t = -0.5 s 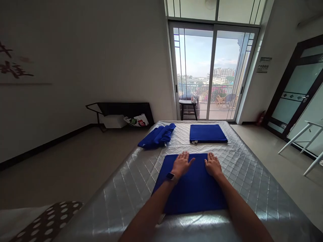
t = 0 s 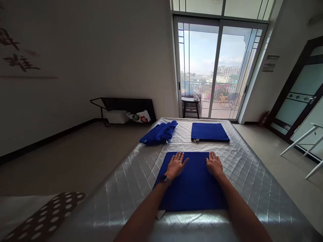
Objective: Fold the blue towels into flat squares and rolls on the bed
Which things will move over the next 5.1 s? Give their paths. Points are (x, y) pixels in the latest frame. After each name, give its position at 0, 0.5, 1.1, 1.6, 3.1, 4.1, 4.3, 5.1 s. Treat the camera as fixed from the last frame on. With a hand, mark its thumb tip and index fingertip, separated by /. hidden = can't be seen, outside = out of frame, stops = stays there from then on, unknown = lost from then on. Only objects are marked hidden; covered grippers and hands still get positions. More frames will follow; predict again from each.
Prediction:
left hand: (186, 159)/(185, 152) (178, 159)/(172, 153) (177, 159)/(173, 152) (208, 161)/(207, 155) (203, 165)/(200, 157) (179, 167)/(173, 159) (198, 169)/(193, 160) (173, 179)/(167, 167)
right hand: (206, 158)/(209, 152) (206, 157)/(208, 151) (206, 157)/(208, 151) (207, 158)/(208, 152) (207, 162)/(211, 155) (208, 170)/(212, 162) stops

